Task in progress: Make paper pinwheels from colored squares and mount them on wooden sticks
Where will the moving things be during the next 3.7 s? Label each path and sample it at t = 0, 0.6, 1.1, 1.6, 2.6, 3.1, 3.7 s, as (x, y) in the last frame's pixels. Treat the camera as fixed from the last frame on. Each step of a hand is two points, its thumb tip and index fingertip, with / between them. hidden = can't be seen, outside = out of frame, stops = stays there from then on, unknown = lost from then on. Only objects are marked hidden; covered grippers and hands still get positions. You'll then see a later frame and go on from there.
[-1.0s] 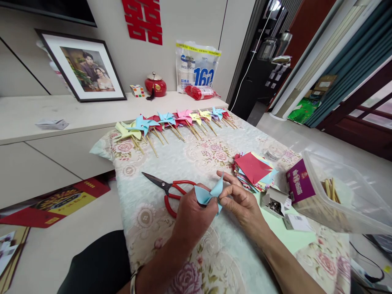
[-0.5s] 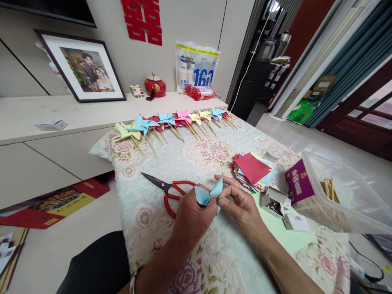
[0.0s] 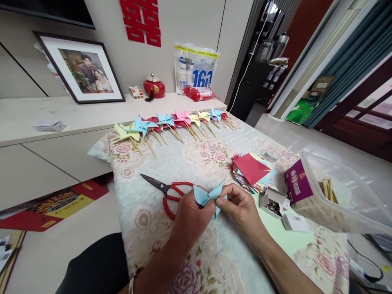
left hand: (212, 201)/(206, 206) (213, 201)/(206, 205) (212, 200)/(204, 205) (212, 200)/(204, 206) (213, 200)/(205, 205) (222, 200)/(214, 199) (215, 193)/(212, 189)
right hand: (216, 199)/(220, 199) (215, 199)/(219, 200) (214, 198)/(219, 199) (214, 198)/(218, 199) (214, 196)/(218, 198) (219, 194)/(222, 176) (243, 188)/(240, 178)

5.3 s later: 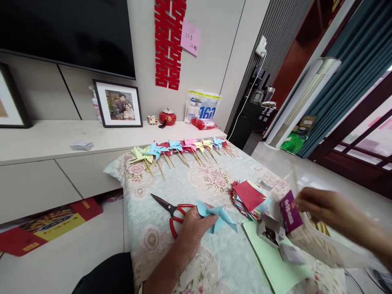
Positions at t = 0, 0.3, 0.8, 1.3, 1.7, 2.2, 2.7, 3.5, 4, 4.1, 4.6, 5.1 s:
light blue paper pinwheel: (216, 216) (208, 209) (208, 208) (210, 212) (222, 211) (206, 248) (208, 263) (229, 245) (223, 251) (220, 257) (232, 237) (273, 214)
wooden stick: (300, 196) (213, 238) (206, 240) (206, 240) (206, 240) (208, 210) (198, 218) (194, 230) (195, 233) (200, 229) (209, 212) (225, 204)
left hand: (220, 215)/(215, 214) (212, 208)/(207, 208) (213, 209)/(210, 207) (212, 216)/(210, 212) (200, 198)/(205, 199) (188, 194)/(198, 198) (201, 198)/(201, 193) (206, 203)/(206, 209) (203, 201)/(203, 197) (202, 200)/(199, 195) (200, 205)/(199, 185) (212, 216)/(221, 205)
right hand: (290, 194)/(301, 201) (213, 238)/(218, 239) (222, 209)/(215, 207) (212, 215)/(215, 215) (225, 212)/(222, 207) (210, 250)/(211, 247) (212, 268)/(211, 257) (226, 247)/(225, 242) (219, 255)/(219, 251) (215, 265)/(216, 260) (230, 235)/(230, 232) (258, 200)/(259, 215)

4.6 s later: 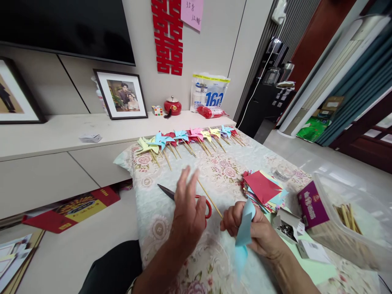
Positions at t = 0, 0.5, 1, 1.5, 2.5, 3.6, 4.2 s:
light blue paper pinwheel: (244, 234) (295, 210) (262, 220) (256, 222) (260, 223) stops
wooden stick: (216, 207) (234, 198) (226, 219) (233, 192) (247, 205) stops
left hand: (207, 197)/(205, 176) (220, 209)/(230, 197) (234, 193)/(231, 188) (235, 194)/(234, 196) (245, 209)/(242, 215) stops
right hand: (240, 232)/(241, 228) (275, 194)/(276, 210) (256, 217)/(254, 215) (255, 223)/(248, 216) (249, 211)/(250, 216) (250, 212)/(248, 215) (253, 215)/(248, 217)

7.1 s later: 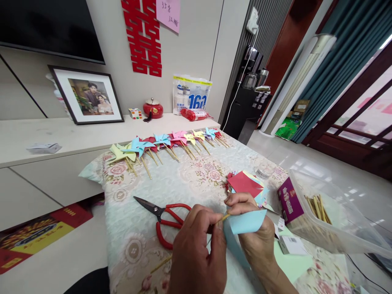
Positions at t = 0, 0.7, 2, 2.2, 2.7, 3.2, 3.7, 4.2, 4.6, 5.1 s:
light blue paper pinwheel: (238, 227) (223, 215) (205, 203) (206, 204) (206, 205) (213, 208) (217, 210) (196, 193) (193, 188) (190, 191)
wooden stick: (219, 221) hidden (192, 264) (192, 273) (197, 255) (199, 253) (201, 251) (203, 249) (199, 237) (196, 249)
left hand: (219, 224)/(227, 230) (230, 234)/(224, 218) (212, 203)/(209, 209) (214, 203)/(211, 209) (213, 205)/(212, 210) (221, 208)/(217, 211) (229, 219)/(221, 217) (198, 197)/(203, 199) (206, 202)/(201, 195) (204, 199)/(195, 196)
right hand: (228, 219)/(228, 216) (223, 207)/(222, 207) (221, 207)/(216, 195) (222, 206)/(215, 198) (223, 208)/(214, 201) (228, 220)/(220, 200) (229, 227)/(219, 202) (215, 213)/(216, 224) (189, 253)/(200, 255) (186, 258)/(189, 262)

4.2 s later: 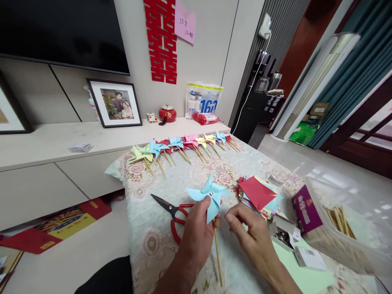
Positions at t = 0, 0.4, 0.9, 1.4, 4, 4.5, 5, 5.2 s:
light blue paper pinwheel: (210, 194) (207, 189) (204, 192) (209, 183) (204, 138) stops
wooden stick: (217, 247) (213, 237) (209, 248) (211, 237) (212, 149) stops
left hand: (212, 197)/(216, 201) (220, 203)/(214, 196) (218, 200)/(209, 197) (223, 203)/(214, 197) unknown
right hand: (228, 214)/(229, 225) (203, 250)/(213, 254) (200, 256)/(202, 259) (202, 236)/(206, 246) (213, 156)/(216, 155) unknown

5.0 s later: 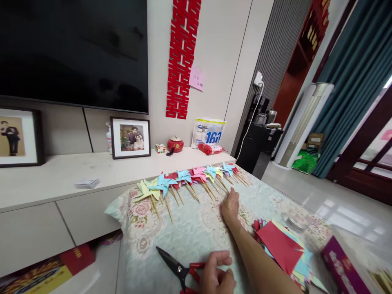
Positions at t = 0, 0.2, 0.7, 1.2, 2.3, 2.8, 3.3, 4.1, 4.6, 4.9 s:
red paper square: (280, 247) (280, 247) (277, 239) (274, 239) (286, 232) (245, 256) (235, 276) (245, 279) (239, 275) (236, 274)
left hand: (229, 267)/(226, 255) (223, 267)/(221, 251) (230, 274)/(226, 258) (235, 277)/(231, 263) (243, 291)/(246, 286) (234, 256)/(244, 267) (241, 274)/(234, 259) (251, 274)/(249, 266) (251, 279)/(246, 272) (246, 273)/(241, 274)
right hand: (222, 191)/(225, 187) (220, 208)/(219, 198) (286, 253)/(283, 234) (280, 268)/(278, 237) (311, 254)/(296, 241) (276, 284)/(258, 269) outside/(257, 278) (268, 275)/(262, 261) (270, 277)/(262, 263) (273, 275)/(263, 262)

